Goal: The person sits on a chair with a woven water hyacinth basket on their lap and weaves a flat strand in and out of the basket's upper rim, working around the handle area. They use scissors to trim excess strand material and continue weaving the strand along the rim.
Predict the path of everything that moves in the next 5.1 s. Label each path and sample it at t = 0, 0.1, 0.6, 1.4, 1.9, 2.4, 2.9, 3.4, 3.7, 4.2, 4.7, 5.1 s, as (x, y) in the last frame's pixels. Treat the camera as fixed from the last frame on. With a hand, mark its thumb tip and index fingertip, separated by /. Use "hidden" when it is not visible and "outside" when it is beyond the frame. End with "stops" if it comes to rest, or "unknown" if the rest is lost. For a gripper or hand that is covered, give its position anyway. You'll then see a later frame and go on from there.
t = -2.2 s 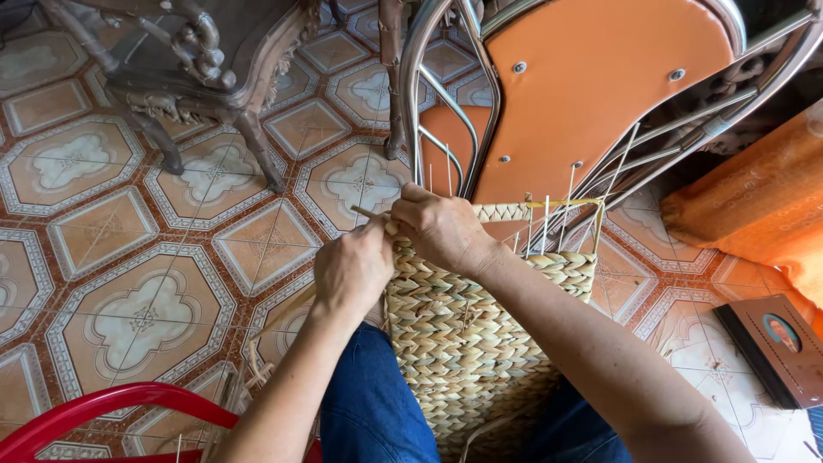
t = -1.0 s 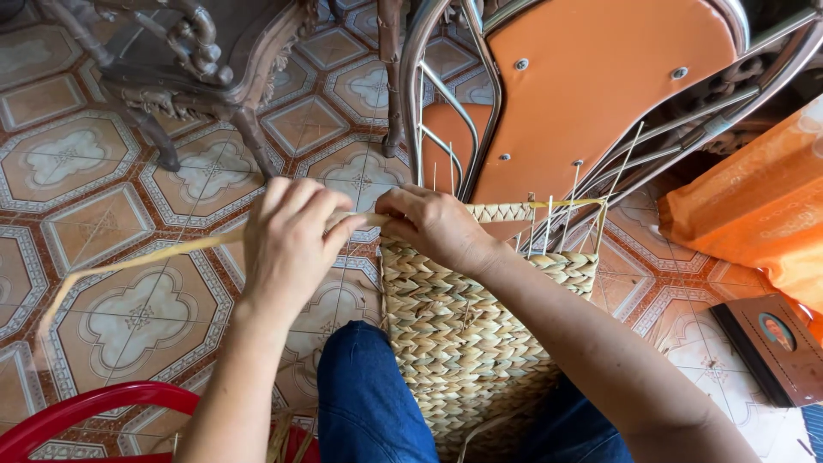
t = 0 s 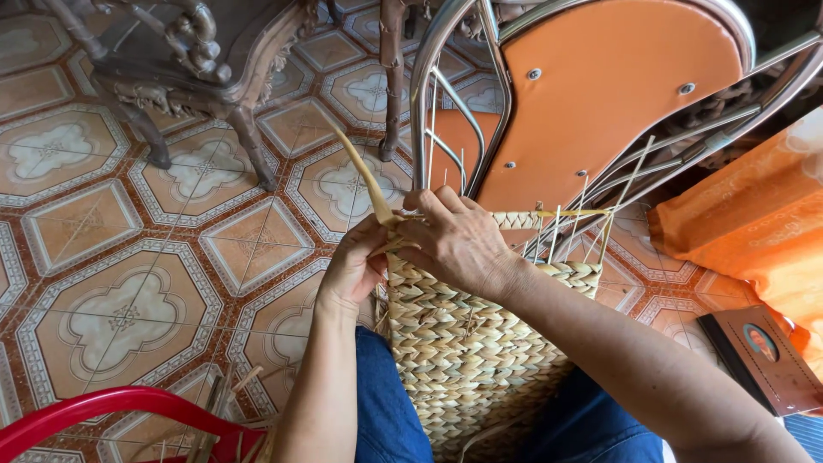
flat water hyacinth strand: (364, 171) (343, 138) (371, 175) (355, 195) (472, 217) (427, 219) (284, 202) (259, 236) (190, 234) (533, 288) (434, 214) (389, 210)
left hand: (381, 228)/(395, 218) (385, 225)/(399, 215) (397, 217)/(410, 214) (387, 223)/(400, 226) (368, 218)/(377, 225) (327, 212)/(337, 205) (260, 219)/(253, 202) (259, 236)/(243, 216) (106, 224)/(150, 182) (405, 250)/(408, 216) (372, 205)/(380, 206) (370, 213)/(376, 206)
right hand: (402, 257)/(396, 226) (398, 258)/(398, 223) (399, 215)/(395, 197) (427, 194)/(414, 181) (454, 188)/(437, 180) (494, 166)/(477, 151) (436, 190)/(418, 175) (350, 233)/(360, 219) (310, 223)/(331, 246) (584, 333)/(571, 333) (467, 240)/(469, 223) (421, 220)/(420, 212)

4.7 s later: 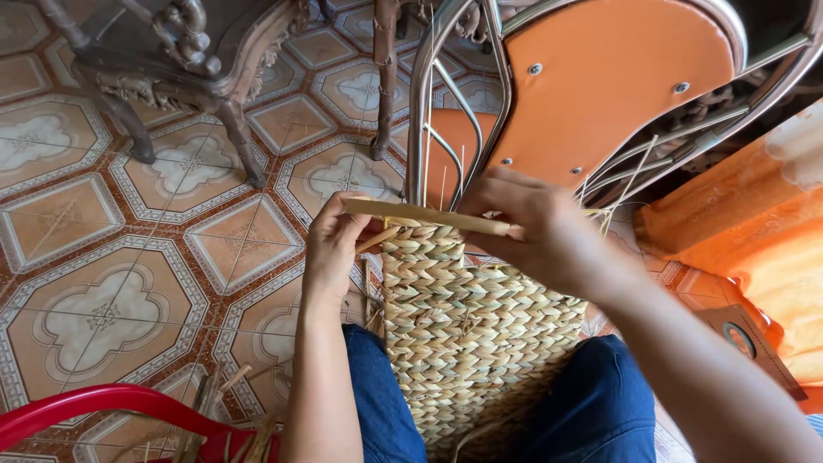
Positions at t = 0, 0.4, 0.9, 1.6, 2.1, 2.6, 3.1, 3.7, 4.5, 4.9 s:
flat water hyacinth strand: (431, 215) (384, 211) (372, 232) (340, 260) (330, 273) (326, 274) (325, 247) (354, 249) (395, 237) hidden
left hand: (367, 205)/(374, 207) (364, 214)/(370, 207) (389, 245)/(375, 211) (364, 223)/(370, 215) (360, 219)/(365, 214) (354, 220)/(362, 214) (347, 223)/(358, 218) (346, 226)/(360, 217) (364, 244)/(367, 220) (400, 250)/(392, 239)
right hand: (466, 241)/(468, 223) (418, 220)/(418, 213) (426, 214)/(416, 201) (393, 227)/(390, 213) (469, 146)/(461, 147) (411, 213)/(389, 210) (451, 215)/(449, 214) (426, 227)/(404, 215) (443, 224)/(439, 223) (465, 230)/(468, 240)

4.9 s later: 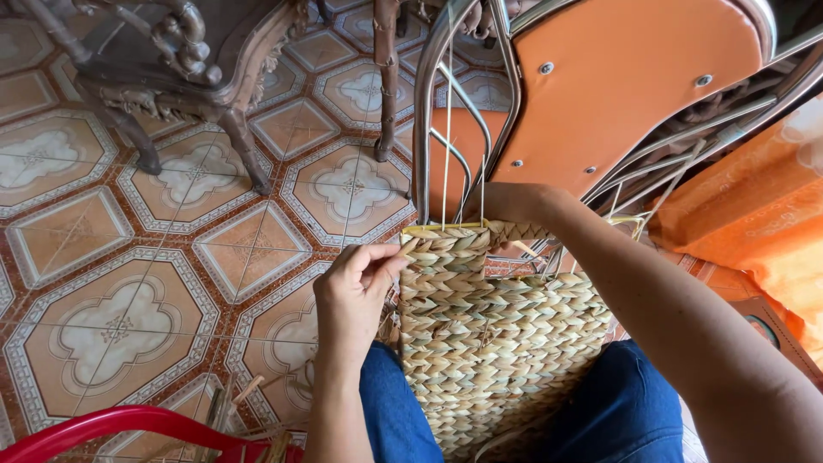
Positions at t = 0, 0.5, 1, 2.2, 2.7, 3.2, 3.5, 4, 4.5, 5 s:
left hand: (401, 259)/(392, 248) (404, 236)/(410, 230) (387, 228)/(396, 227) (401, 246)/(413, 233) (386, 235)/(401, 243) (394, 240)/(403, 233) (400, 242)/(403, 237) stops
right hand: (467, 234)/(471, 244) (459, 229)/(449, 224) (422, 221)/(418, 220) (423, 246)/(418, 222) (398, 225)/(415, 224) (406, 251)/(411, 229) (409, 246)/(415, 225) (409, 245)/(412, 225) (407, 244)/(420, 225) (411, 241)/(414, 230)

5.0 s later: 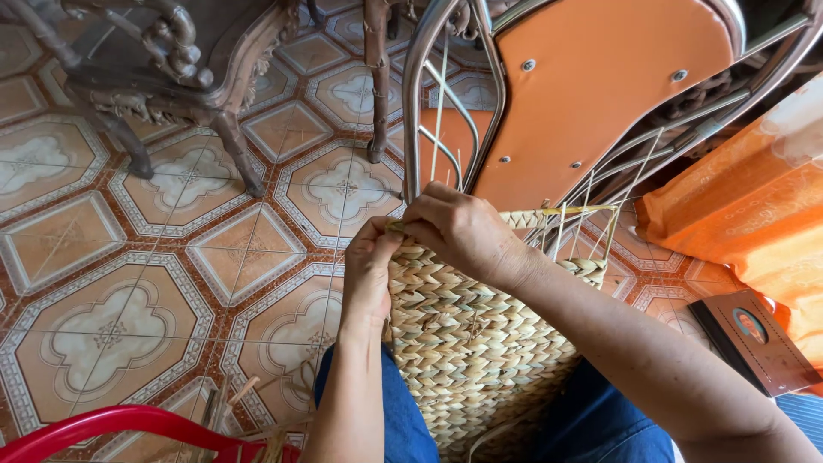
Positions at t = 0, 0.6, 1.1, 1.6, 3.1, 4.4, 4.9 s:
woven water hyacinth basket: (482, 329) (488, 327) (486, 326) (490, 326) (526, 306) (524, 319) (532, 319)
long thin pale stick: hidden hidden hidden hidden (555, 228) (567, 196) (571, 182)
left hand: (400, 233)/(399, 228) (381, 233)/(398, 230) (383, 222)/(396, 229) (391, 227)/(404, 222) (426, 187)/(437, 197) (542, 227)/(535, 224) (535, 213)/(521, 214)
right hand: (408, 233)/(411, 223) (411, 231)/(420, 216) (411, 231)/(417, 220) (434, 265)/(410, 226) (655, 251)/(626, 255) (638, 254)/(610, 253) (515, 326)/(515, 311)

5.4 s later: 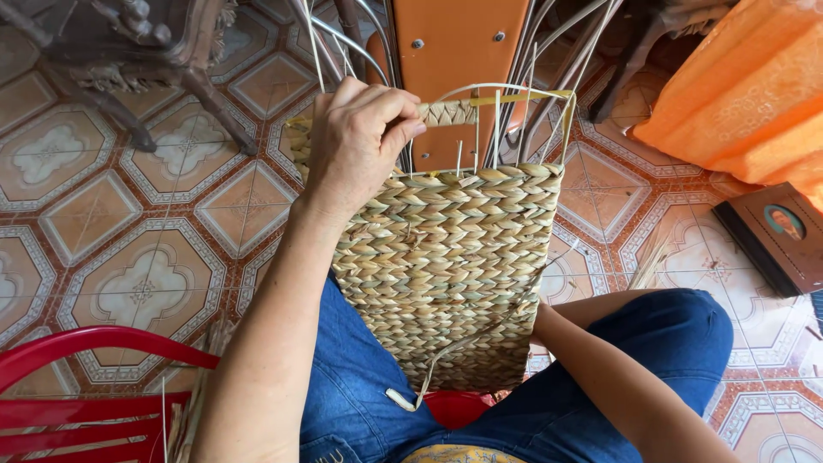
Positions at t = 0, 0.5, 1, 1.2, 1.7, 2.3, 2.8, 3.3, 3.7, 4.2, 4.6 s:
woven water hyacinth basket: (435, 247) (433, 255) (434, 255) (436, 257) (436, 265) (428, 263) (425, 260) (433, 255) (430, 251) (435, 245) (435, 245)
black-handled scissors: hidden hidden hidden hidden (588, 236) (488, 208) (518, 233) (523, 205) (520, 199) (629, 243) (571, 276)
long thin pale stick: (473, 86) (430, 46) (415, 41) (419, 33) (427, 20) (438, 25) (286, 27) (485, 41) (493, 46) (387, 136) (403, 240)
left hand: (427, 126)/(411, 125) (416, 113)/(403, 116) (411, 101)/(396, 109) (413, 101)/(398, 109) (421, 113)/(406, 120) (424, 120)/(410, 122) (403, 105)/(393, 105) (460, 149)/(455, 148) (472, 147)/(462, 150) (448, 184)/(453, 198) (455, 250)/(458, 256)
right hand: (500, 275)/(502, 259) (516, 299)/(520, 283) (518, 259)/(522, 245) (527, 250)/(532, 236) (594, 267)/(619, 206) (503, 247)/(509, 195) (525, 280)/(533, 221) (533, 241)/(547, 197) (533, 240)/(539, 187) (587, 267)/(603, 237) (549, 285)/(576, 237)

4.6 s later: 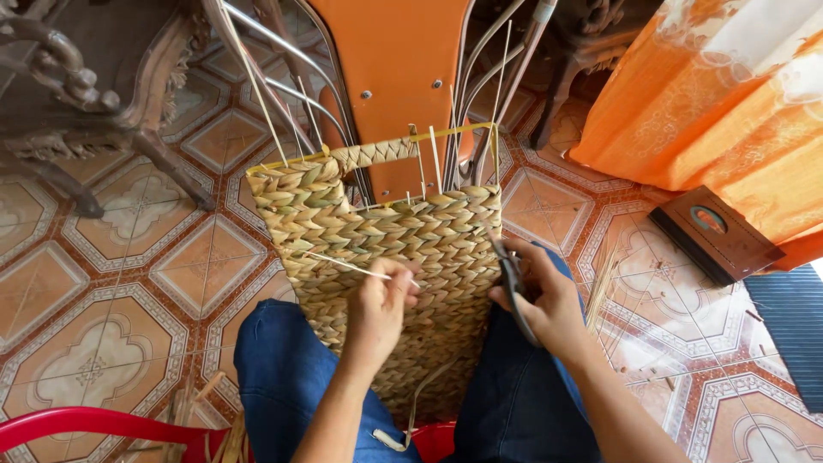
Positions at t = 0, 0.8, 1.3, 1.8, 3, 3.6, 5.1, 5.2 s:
woven water hyacinth basket: (386, 264) (387, 271) (387, 274) (387, 274) (387, 274) (383, 285) stops
black-handled scissors: (511, 280) (490, 229) (493, 238) (462, 254) (386, 268) (341, 260) (378, 246) (395, 262)
long thin pale stick: (358, 269) (375, 287) (387, 298) (445, 352) hidden hidden hidden hidden
left hand: (405, 271)/(409, 276) (418, 212)/(410, 218) (416, 306)/(416, 310) (438, 381)/(423, 356) (255, 262)/(244, 254) (273, 258)/(263, 259) (278, 264)/(257, 254) (318, 286)/(297, 276)
right hand: (493, 291)/(509, 245) (511, 263)/(496, 211) (503, 268)/(500, 223) (484, 284)/(468, 239) (416, 296)/(384, 249) (377, 289)/(340, 246) (399, 272)/(377, 230) (422, 283)/(395, 241)

